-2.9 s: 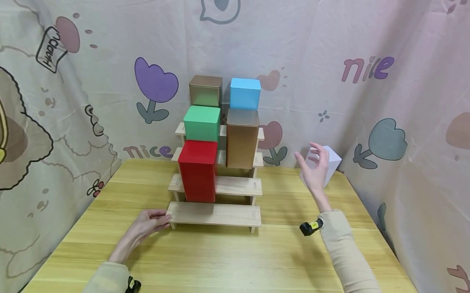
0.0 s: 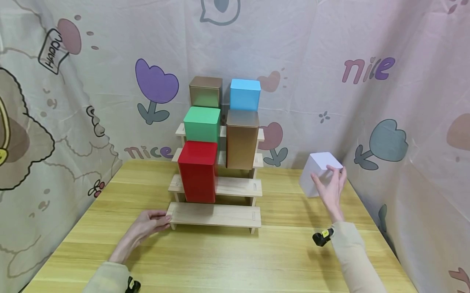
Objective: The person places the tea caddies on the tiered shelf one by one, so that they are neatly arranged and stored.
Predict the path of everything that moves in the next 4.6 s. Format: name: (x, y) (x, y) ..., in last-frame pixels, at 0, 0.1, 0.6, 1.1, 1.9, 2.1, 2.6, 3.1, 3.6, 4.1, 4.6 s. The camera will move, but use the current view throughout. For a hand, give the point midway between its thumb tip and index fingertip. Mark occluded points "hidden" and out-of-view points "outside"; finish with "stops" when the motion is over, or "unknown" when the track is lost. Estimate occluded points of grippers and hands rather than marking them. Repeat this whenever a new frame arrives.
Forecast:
white rectangular tea caddy: (319, 174) (319, 174) (318, 175) (318, 175) (318, 173) (317, 171) (316, 166) (310, 162) (303, 160) (295, 163) (283, 170)
right hand: (319, 172) (319, 172) (323, 168) (323, 169) (325, 168) (325, 166) (323, 161) (319, 155) (313, 152) (304, 155) (291, 162)

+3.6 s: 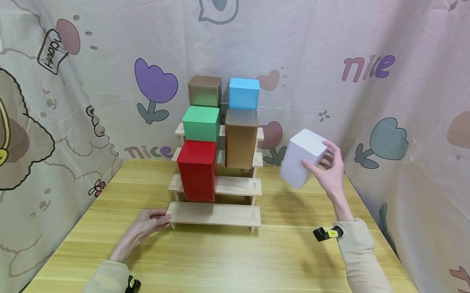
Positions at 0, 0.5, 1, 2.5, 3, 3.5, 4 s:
white rectangular tea caddy: (303, 159) (294, 162) (282, 169) (247, 177) (242, 177) stops
right hand: (312, 151) (303, 154) (290, 161) (252, 167) (247, 166) stops

